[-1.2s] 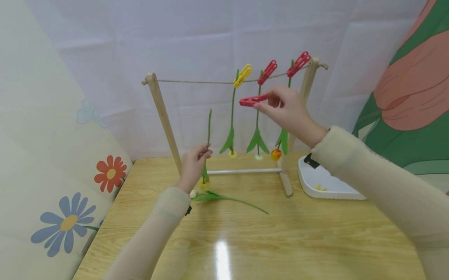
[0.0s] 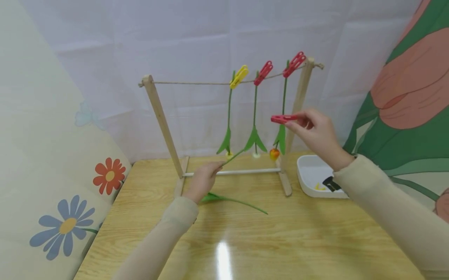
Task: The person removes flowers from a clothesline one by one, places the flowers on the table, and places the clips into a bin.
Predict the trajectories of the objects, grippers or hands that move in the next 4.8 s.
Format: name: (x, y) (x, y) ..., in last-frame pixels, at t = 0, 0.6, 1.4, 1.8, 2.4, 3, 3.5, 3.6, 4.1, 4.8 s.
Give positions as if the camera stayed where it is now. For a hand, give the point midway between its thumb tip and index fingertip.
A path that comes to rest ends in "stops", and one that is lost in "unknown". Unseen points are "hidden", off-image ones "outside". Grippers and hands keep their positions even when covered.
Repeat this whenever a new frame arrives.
yellow tulip: (223, 164) (230, 172) (233, 176) (234, 181) (235, 185) (235, 191) (236, 194) (236, 194) (235, 195) (232, 197)
red clothespin: (284, 119) (294, 130) (302, 141) (305, 145) (311, 150) (315, 155) (317, 159) (318, 160) (319, 165) (314, 177)
left hand: (224, 167) (226, 174) (229, 180) (229, 183) (232, 188) (234, 194) (235, 198) stops
right hand: (294, 122) (302, 133) (310, 145) (312, 147) (317, 153) (321, 157) (325, 161) (325, 162) (324, 168) (320, 180)

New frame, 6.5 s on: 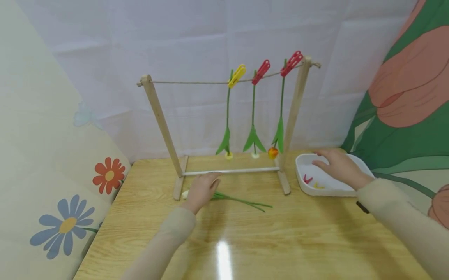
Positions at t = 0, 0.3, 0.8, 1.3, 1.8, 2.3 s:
left hand: (223, 179) (221, 171) (220, 160) (220, 147) (218, 133) (222, 119)
right hand: (316, 158) (312, 151) (302, 146) (290, 131) (277, 125) (272, 108)

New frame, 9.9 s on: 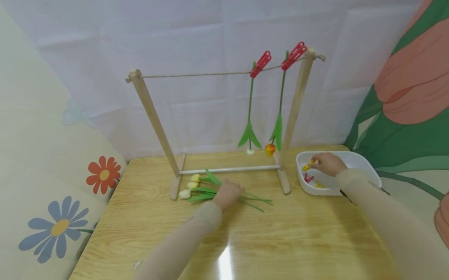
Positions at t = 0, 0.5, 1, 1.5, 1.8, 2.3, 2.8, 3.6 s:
left hand: (241, 195) (241, 198) (240, 199) (234, 186) (231, 180) (226, 176) (227, 169) (236, 146)
right hand: (315, 166) (311, 169) (311, 164) (318, 157) (318, 150) (319, 140) (313, 133) (299, 118)

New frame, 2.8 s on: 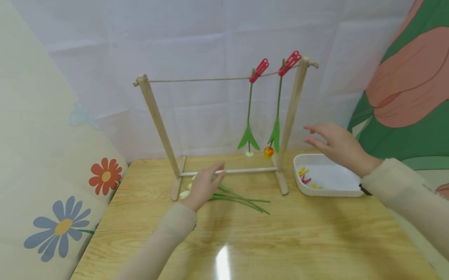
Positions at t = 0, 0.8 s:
left hand: (227, 169) (236, 147)
right hand: (308, 134) (295, 120)

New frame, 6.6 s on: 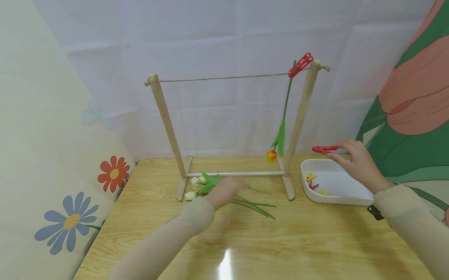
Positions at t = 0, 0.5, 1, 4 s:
white tulip: (232, 185) (233, 187) (231, 187) (233, 195)
red clothespin: (325, 149) (327, 153) (329, 158) (341, 193)
left hand: (247, 189) (249, 192) (248, 194) (244, 203)
right hand: (335, 151) (337, 155) (337, 161) (344, 175)

